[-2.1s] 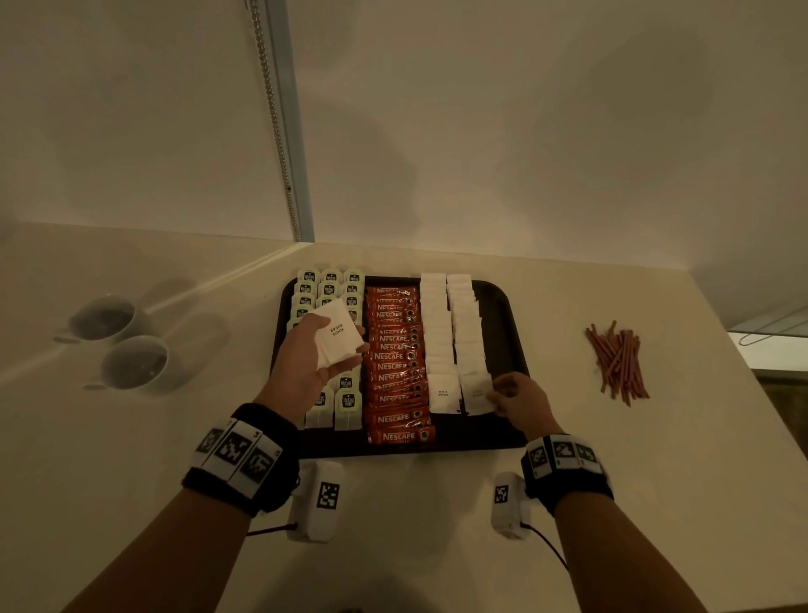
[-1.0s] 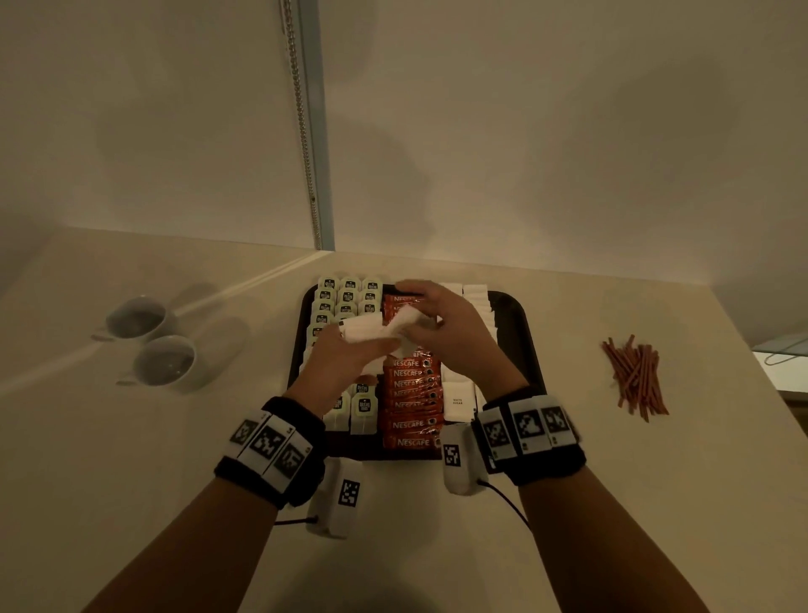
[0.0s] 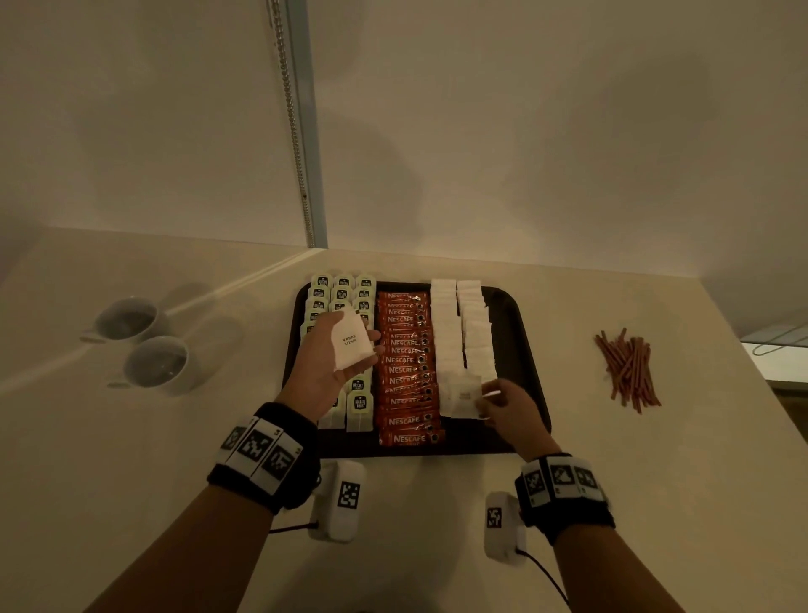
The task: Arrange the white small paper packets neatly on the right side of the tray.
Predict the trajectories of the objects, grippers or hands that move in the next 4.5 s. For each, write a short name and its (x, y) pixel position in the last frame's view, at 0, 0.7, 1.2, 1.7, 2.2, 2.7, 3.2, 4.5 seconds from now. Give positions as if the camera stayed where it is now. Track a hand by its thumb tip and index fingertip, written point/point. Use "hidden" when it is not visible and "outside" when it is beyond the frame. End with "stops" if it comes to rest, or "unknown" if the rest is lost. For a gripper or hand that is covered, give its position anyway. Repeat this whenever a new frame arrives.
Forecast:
stack of white paper packets: (351, 339) (355, 337) (354, 338) (350, 337) (352, 338) (354, 340) (350, 315) (351, 346)
white paper packet: hidden hidden hidden hidden hidden hidden (390, 318) (489, 401)
left hand: (343, 311)/(368, 319) (350, 328)/(370, 319) (350, 329)/(370, 318) (344, 328)/(366, 316) (346, 330)/(366, 318) (347, 330)/(366, 319) (374, 317)/(370, 302) (332, 303)/(367, 320)
right hand: (477, 401)/(479, 394) (470, 405)/(475, 402) (459, 375)/(462, 374) (457, 374)/(456, 369) (458, 432)/(454, 378) (449, 424)/(453, 379) (391, 333)/(397, 321) (502, 403)/(506, 394)

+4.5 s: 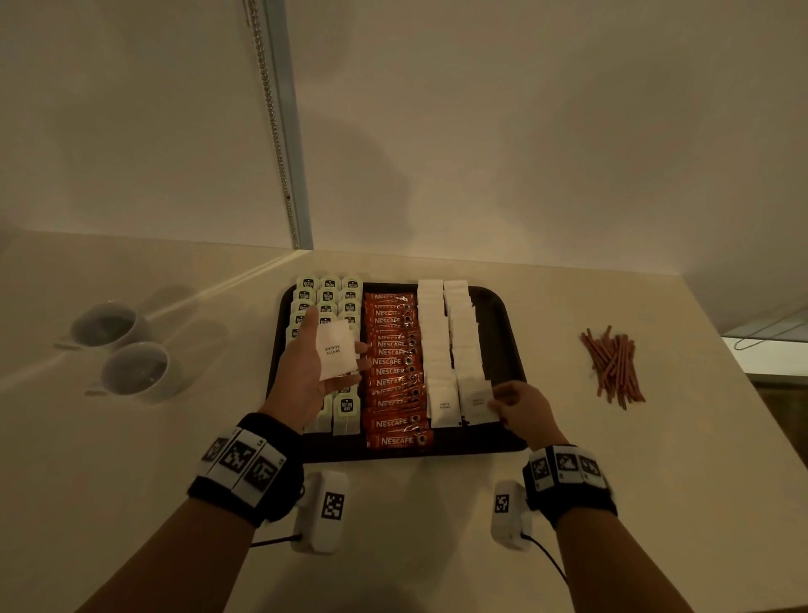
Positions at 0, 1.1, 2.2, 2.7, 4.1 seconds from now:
stack of white paper packets: (335, 349) (336, 331) (325, 347) (325, 353) hidden
white paper packet: hidden (370, 316) (446, 368) (445, 420) (443, 421)
left hand: (315, 306)/(351, 322) (358, 321)/(356, 310) (323, 336)/(331, 333) (316, 344)/(324, 338) (389, 357)/(390, 341)
right hand: (489, 403)/(493, 393) (382, 328)/(382, 317) (456, 366)/(456, 364) (454, 419)/(462, 412) (439, 339)/(437, 340)

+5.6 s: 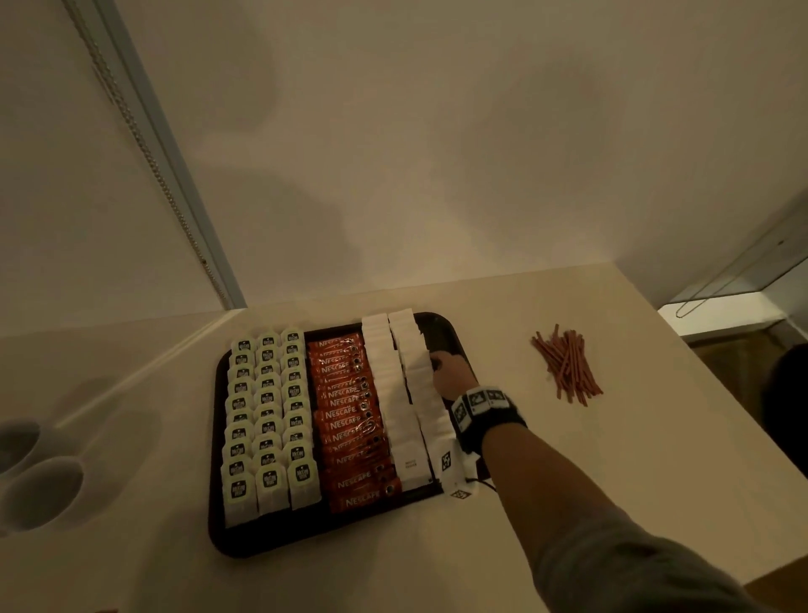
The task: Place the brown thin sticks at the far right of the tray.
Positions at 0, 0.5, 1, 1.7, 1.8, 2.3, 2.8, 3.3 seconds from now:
bunch of thin brown sticks: (573, 361) hidden hidden hidden hidden (367, 191) (280, 258) (242, 292)

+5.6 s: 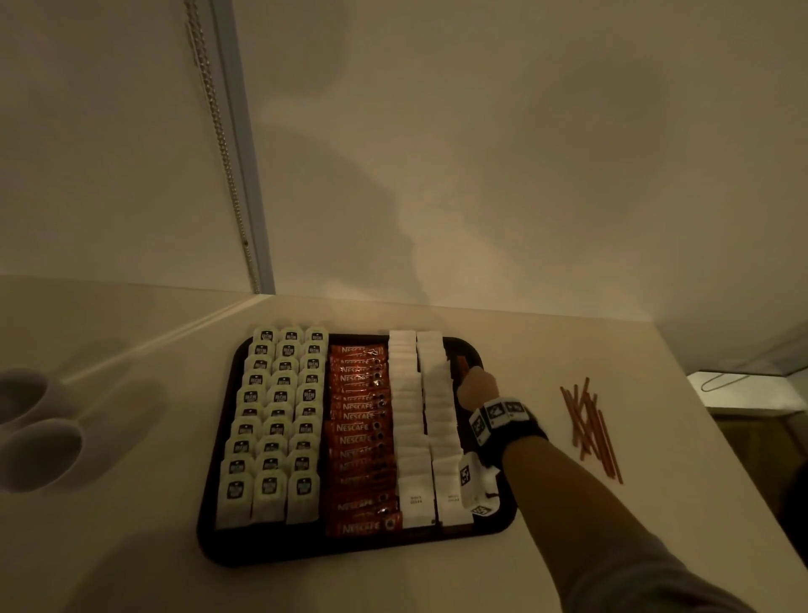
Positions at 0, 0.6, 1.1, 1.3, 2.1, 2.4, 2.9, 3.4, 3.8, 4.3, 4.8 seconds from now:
bunch of thin brown sticks: (592, 427) (592, 427) (592, 427) (592, 427) hidden hidden hidden hidden (375, 237) (315, 315) (289, 358)

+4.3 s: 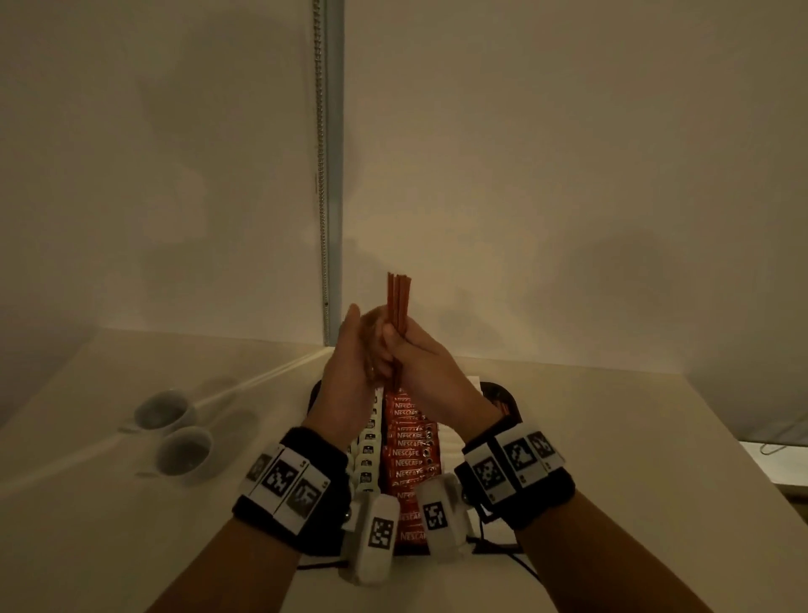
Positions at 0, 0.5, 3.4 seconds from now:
bunch of thin brown sticks: (398, 326) (379, 356) (511, 432)
left hand: (361, 307)/(404, 312) (381, 327)/(392, 343) (182, 588)/(198, 590)
right hand: (383, 327)/(375, 338) (382, 407)/(393, 301) (514, 419)/(516, 420)

